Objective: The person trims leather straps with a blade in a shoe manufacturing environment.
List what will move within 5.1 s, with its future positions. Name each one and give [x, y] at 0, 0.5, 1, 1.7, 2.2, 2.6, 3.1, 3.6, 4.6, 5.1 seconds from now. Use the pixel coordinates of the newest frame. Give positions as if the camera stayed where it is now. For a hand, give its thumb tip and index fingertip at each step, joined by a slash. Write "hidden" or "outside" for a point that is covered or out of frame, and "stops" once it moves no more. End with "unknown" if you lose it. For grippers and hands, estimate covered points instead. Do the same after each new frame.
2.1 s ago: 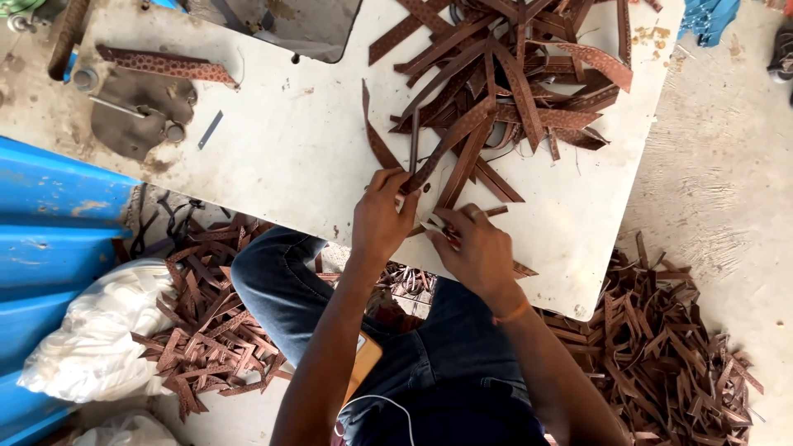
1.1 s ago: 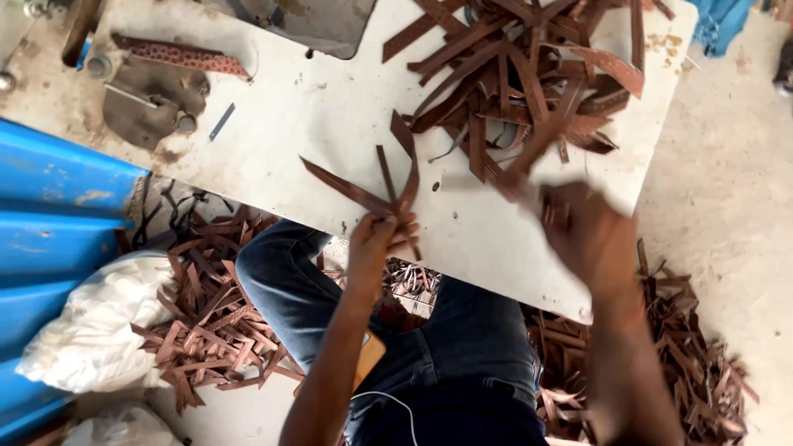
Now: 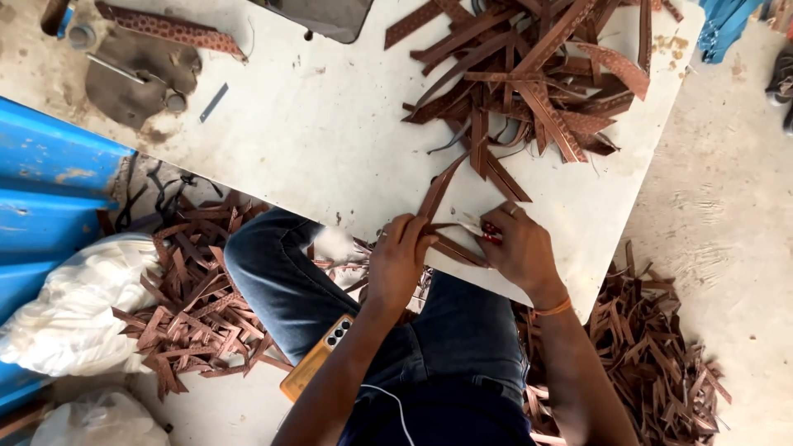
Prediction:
red-handled thread snips: [484, 230] [498, 223] [465, 251] [442, 238] [443, 237] [440, 234] [440, 231] [440, 233] [457, 244] [425, 234]
left hand: [434, 238]/[424, 221] [437, 238]/[426, 220] [425, 228]/[425, 226] [423, 228]/[423, 227] [424, 231]/[423, 228] [420, 224]/[419, 223] [419, 224]/[420, 224] [417, 227]/[416, 224] [409, 226]/[407, 225] [401, 231]/[403, 236]
right hand: [481, 240]/[482, 220] [487, 226]/[492, 209] [443, 246]/[456, 231] [448, 246]/[448, 232] [446, 246]/[447, 231] [443, 241]/[445, 229] [445, 242]/[446, 223] [442, 241]/[444, 230] [445, 247]/[452, 226] [423, 238]/[425, 223]

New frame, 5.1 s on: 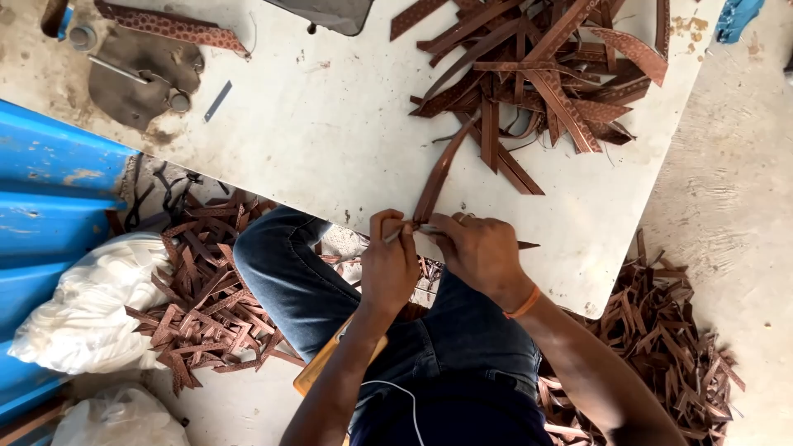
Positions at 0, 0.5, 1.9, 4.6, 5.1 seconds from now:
red-handled thread snips: [432, 230] [430, 230] [439, 300] [546, 182] [548, 183]
brown V-shaped leather strap: [530, 68] [530, 68] [530, 68] [522, 103] [521, 104]
brown V-shaped leather strap: [419, 224] [415, 223] [401, 261] hidden hidden
left hand: [407, 227]/[409, 232] [403, 227]/[404, 228] [341, 266]/[349, 264] unknown
right hand: [431, 234]/[433, 219] [428, 233]/[432, 219] [453, 296]/[433, 275] [543, 175]/[549, 153] [543, 173]/[549, 152]

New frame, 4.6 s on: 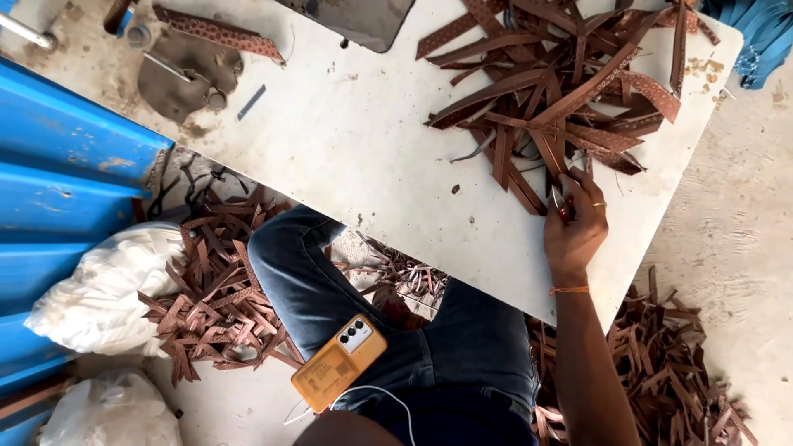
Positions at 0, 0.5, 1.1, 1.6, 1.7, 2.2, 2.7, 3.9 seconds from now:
red-handled thread snips: [560, 202] [562, 204] [571, 203] [559, 172] [572, 177] [512, 251] [515, 232] [477, 234]
brown V-shaped leather strap: [541, 125] [541, 127] [540, 125] [546, 125] [552, 126] [457, 229] [457, 228] [465, 223]
right hand: [558, 195]/[564, 175] [558, 194]/[565, 174] [566, 188]/[576, 174] [551, 175]/[573, 153] [570, 177]/[585, 148] [502, 255]/[509, 226] [516, 235]/[516, 212] [481, 243]/[483, 227]

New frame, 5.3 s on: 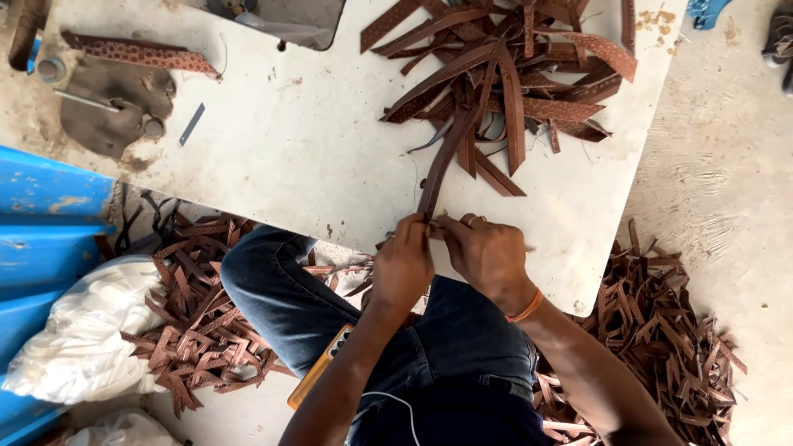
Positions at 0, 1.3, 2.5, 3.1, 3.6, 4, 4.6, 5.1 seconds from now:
left hand: [423, 245]/[423, 229] [417, 231]/[415, 230] [420, 233]/[417, 230] [409, 223]/[413, 224] [402, 221]/[405, 218] [403, 221]/[406, 221] [403, 226]/[399, 227] [395, 225]/[393, 224]

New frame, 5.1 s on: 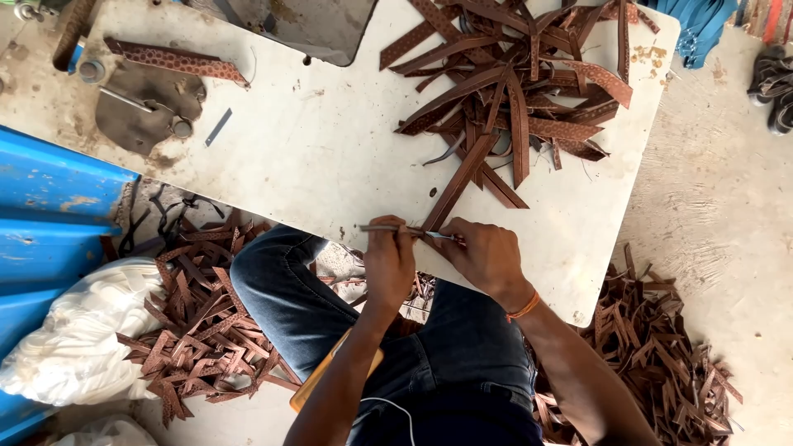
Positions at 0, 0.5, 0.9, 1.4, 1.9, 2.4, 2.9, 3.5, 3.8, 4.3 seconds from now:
red-handled thread snips: [447, 237] [443, 240] [445, 261] [444, 297] [455, 269] [430, 253] [410, 244] stops
brown V-shaped leather strap: [425, 233] [425, 235] [424, 244] [412, 276] [414, 253] [395, 239] stops
left hand: [407, 229]/[404, 228] [404, 227]/[402, 225] [402, 232]/[400, 228] [372, 264]/[379, 263] [400, 237]/[394, 232] [369, 234]/[364, 240] [364, 226]/[365, 233] [361, 225]/[362, 233] [358, 226]/[361, 233] [363, 233]/[367, 237]
right hand: [440, 242]/[447, 236] [436, 243]/[442, 234] [433, 264]/[449, 247] [442, 300]/[436, 281] [441, 269]/[448, 238] [421, 255]/[425, 225] [401, 245]/[407, 235] stops

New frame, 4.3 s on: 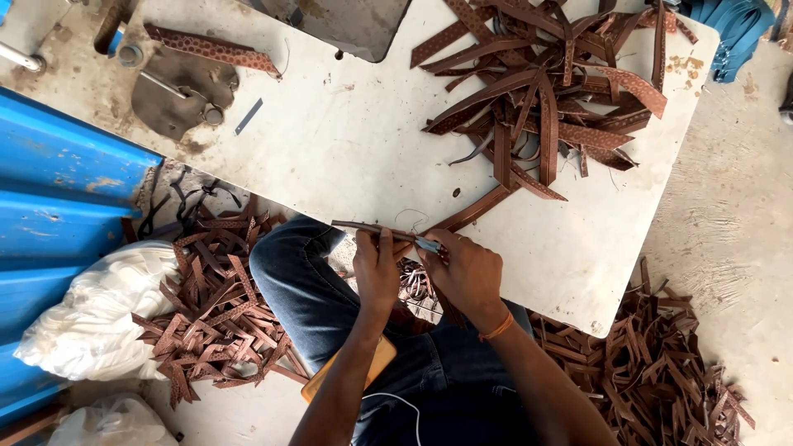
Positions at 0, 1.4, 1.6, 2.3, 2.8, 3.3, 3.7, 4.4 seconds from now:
red-handled thread snips: [432, 247] hidden [538, 146] [564, 160] [535, 192] [553, 210] [505, 236] [496, 231]
brown V-shaped leather strap: [415, 240] [207, 378] hidden hidden hidden hidden hidden hidden
brown V-shaped leather strap: hidden hidden hidden hidden [451, 216] [447, 206] [450, 204] [428, 192]
brown V-shaped leather strap: hidden hidden hidden hidden [472, 201] [480, 205] [482, 225] [481, 226]
left hand: [384, 231]/[388, 235] [399, 296]/[406, 290] [400, 310]/[402, 297] [423, 297]/[427, 285] [441, 257]/[438, 244] [463, 217]/[456, 197] [461, 218]/[463, 207] [434, 198]/[432, 203]
right hand: [420, 248]/[428, 236] [344, 376]/[315, 335] [523, 147]/[540, 130] [542, 153]/[558, 138] [544, 201]/[528, 185] [554, 217]/[536, 200] [490, 237]/[491, 216] [490, 233]/[492, 218]

